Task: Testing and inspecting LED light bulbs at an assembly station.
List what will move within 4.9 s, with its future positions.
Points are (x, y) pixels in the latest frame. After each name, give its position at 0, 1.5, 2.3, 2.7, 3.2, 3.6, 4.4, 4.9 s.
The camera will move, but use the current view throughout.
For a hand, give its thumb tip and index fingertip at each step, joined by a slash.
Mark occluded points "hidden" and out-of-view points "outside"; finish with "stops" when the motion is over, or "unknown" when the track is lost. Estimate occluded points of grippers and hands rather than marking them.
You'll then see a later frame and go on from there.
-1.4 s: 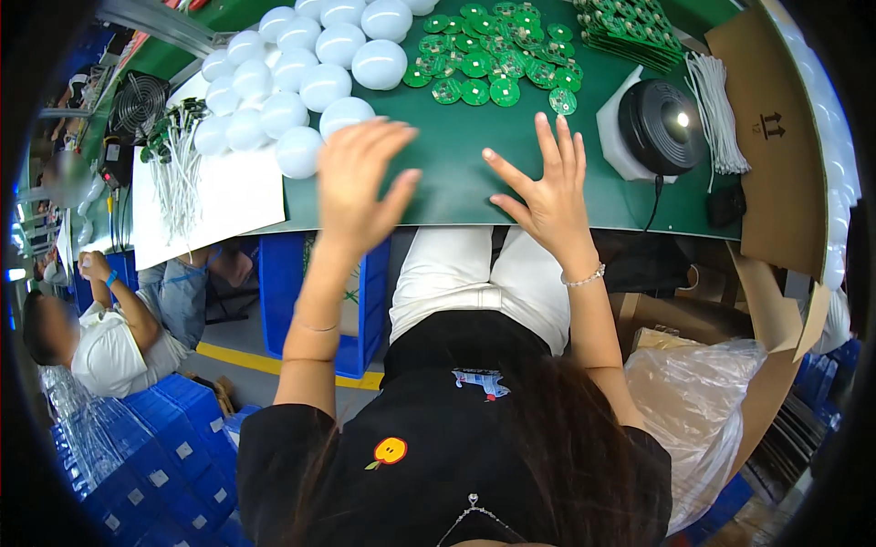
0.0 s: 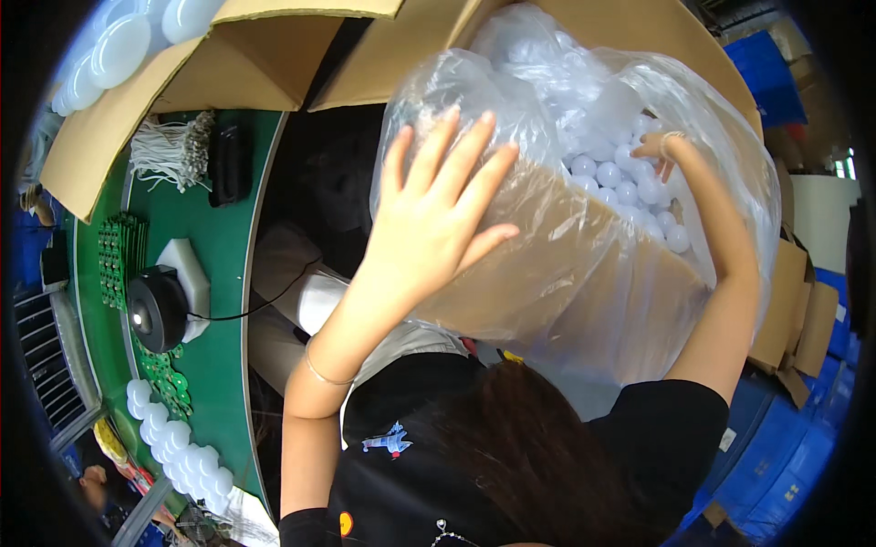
white plastic bulb cover: hidden hidden (214, 413) (233, 386) (199, 385) (209, 375) (138, 257) (138, 277)
white plastic bulb cover: hidden hidden (204, 422) (229, 428) (221, 407) (228, 414) stops
left hand: (508, 233)/(510, 151) (553, 205)/(547, 133) (201, 443)/(195, 397) (231, 445)/(220, 400) (214, 416)/(206, 396) (211, 429)/(220, 390) (251, 398)/(212, 422) (250, 398)/(213, 422)
right hand: (634, 158)/(644, 143) (691, 175)/(681, 156) (209, 412)/(173, 389) (197, 375)/(203, 378) (227, 404)/(176, 369) (237, 393)/(186, 354) (164, 280)/(138, 251) (166, 280)/(114, 272)

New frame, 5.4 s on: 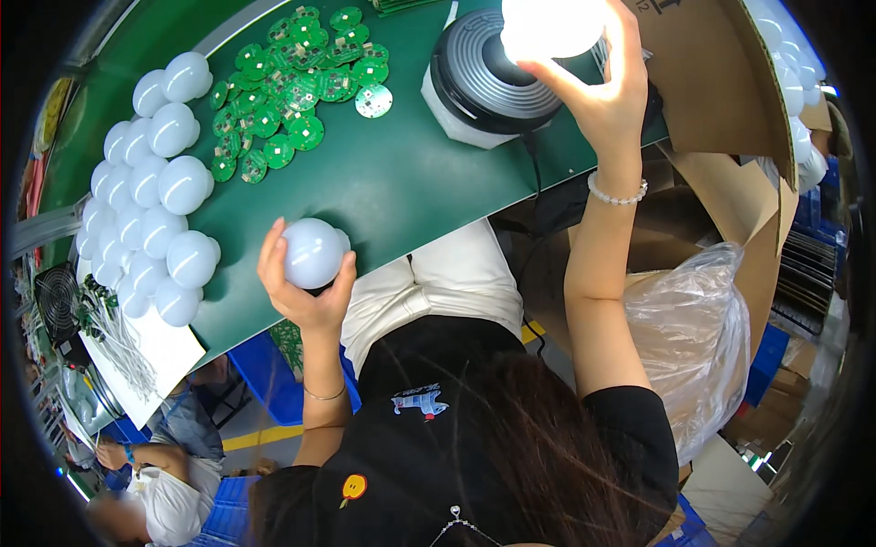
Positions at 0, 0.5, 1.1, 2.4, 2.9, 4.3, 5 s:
white plastic bulb cover: (553, 21) (538, 22) (563, 39) (540, 27) (553, 39) (527, 16) (513, 33)
right hand: (520, 61)/outside (517, 63)/outside (530, 80)/(599, 16) (504, 64)/outside (535, 83)/(603, 21) (482, 57)/outside (497, 70)/outside

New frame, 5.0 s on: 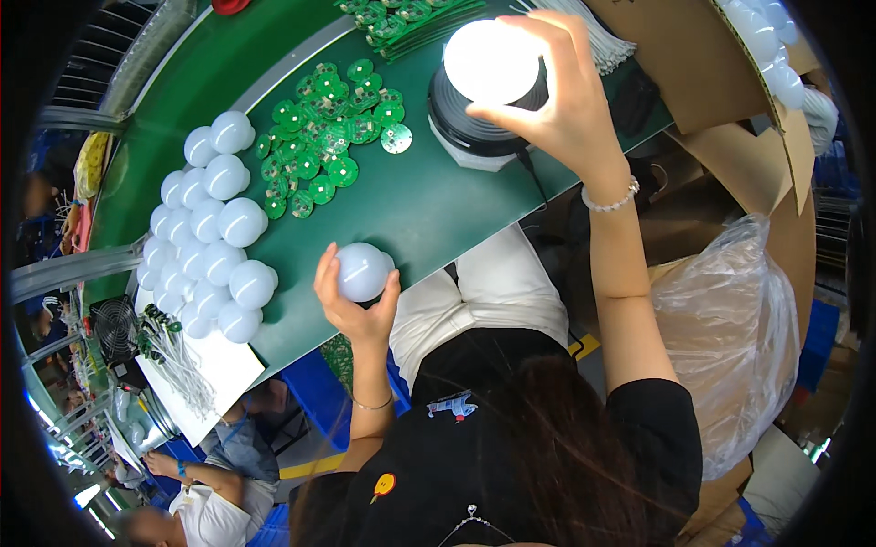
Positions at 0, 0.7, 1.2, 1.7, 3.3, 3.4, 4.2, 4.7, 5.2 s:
white plastic bulb cover: (491, 62) (531, 60) (492, 45) (509, 58) (209, 261) (197, 285) (188, 329) (180, 337) (180, 337)
white plastic bulb cover: (361, 272) (362, 273) (367, 273) (369, 270) (385, 241) (387, 241) (395, 211) (381, 236) (417, 260)
left hand: (393, 267)/(334, 259) (394, 270)/(335, 260) (398, 270)/(337, 261) (401, 267)/(341, 258) (417, 247)/(354, 234) (419, 246)/(356, 232) (433, 234)/(368, 208) (405, 251)/(343, 230) (417, 283)/(377, 273)
right hand: (490, 96)/(507, 21) (530, 100)/(547, 25) (469, 85)/(521, 16) (478, 106)/(533, 25) (237, 294)/(192, 223) (227, 311)/(175, 253) (187, 322)/(178, 317) (330, 427)/(288, 431) (418, 295)/(393, 230)

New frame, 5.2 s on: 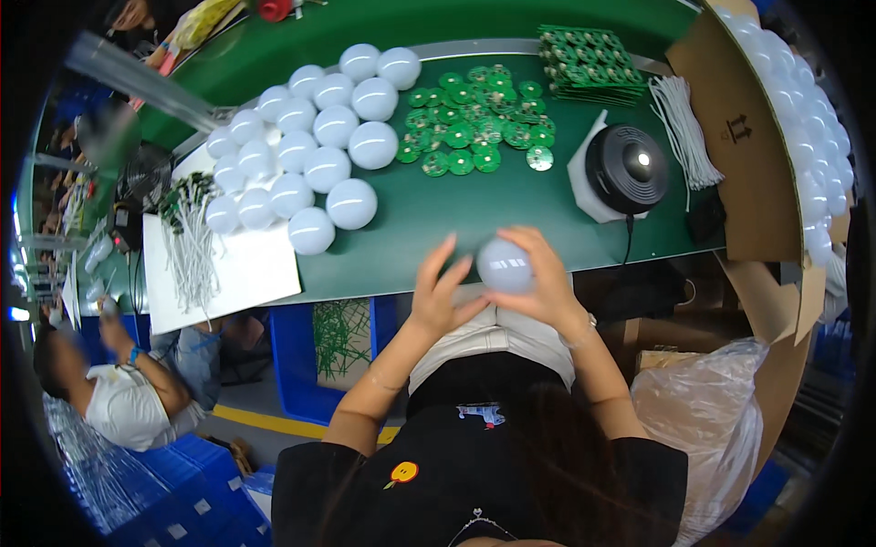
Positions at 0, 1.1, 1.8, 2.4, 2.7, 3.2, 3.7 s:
white plastic bulb cover: (505, 265) hidden (664, 153) (663, 149) (657, 147) (663, 146) (640, 147)
left hand: (485, 287)/(465, 260) (394, 282)/(393, 280) (546, 258)/(538, 254) stops
right hand: (488, 297)/(500, 231) (583, 306)/(570, 306) (646, 177)/(685, 139) (651, 182)/(686, 142) (642, 173)/(680, 143) (635, 166)/(679, 129) (621, 171)/(667, 134)

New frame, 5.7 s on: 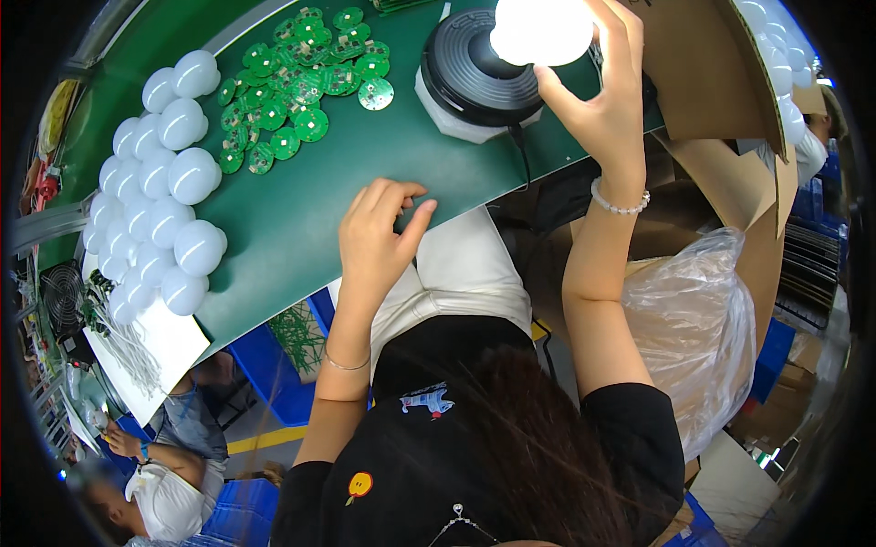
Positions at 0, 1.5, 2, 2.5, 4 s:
right hand: (538, 65)/(577, 1) (506, 77)/outside (500, 67)/outside (522, 60)/outside (509, 72)/(576, 10)

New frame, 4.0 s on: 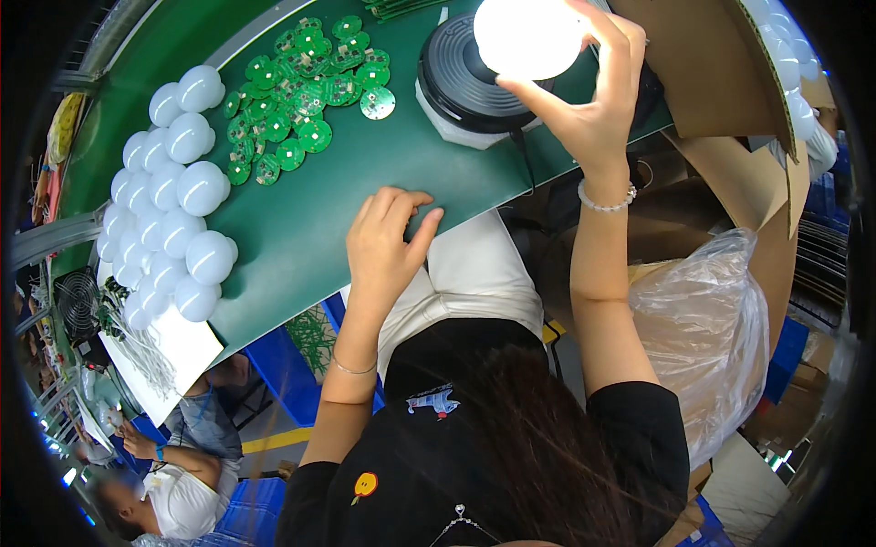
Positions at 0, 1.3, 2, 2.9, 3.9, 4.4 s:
white plastic bulb cover: (528, 34) (529, 20) (509, 19) (434, 168) (173, 336) (162, 322)
left hand: (437, 214)/(426, 206) (434, 215)/(424, 207) (434, 208)/(423, 202) (427, 235)/(363, 169) (179, 321)/(160, 334) (198, 312)/(169, 349)
right hand: (505, 77)/(568, 10) (496, 53)/outside (469, 49)/outside (395, 190)/(467, 136) (381, 213)/(371, 184) (380, 211)/(374, 186)

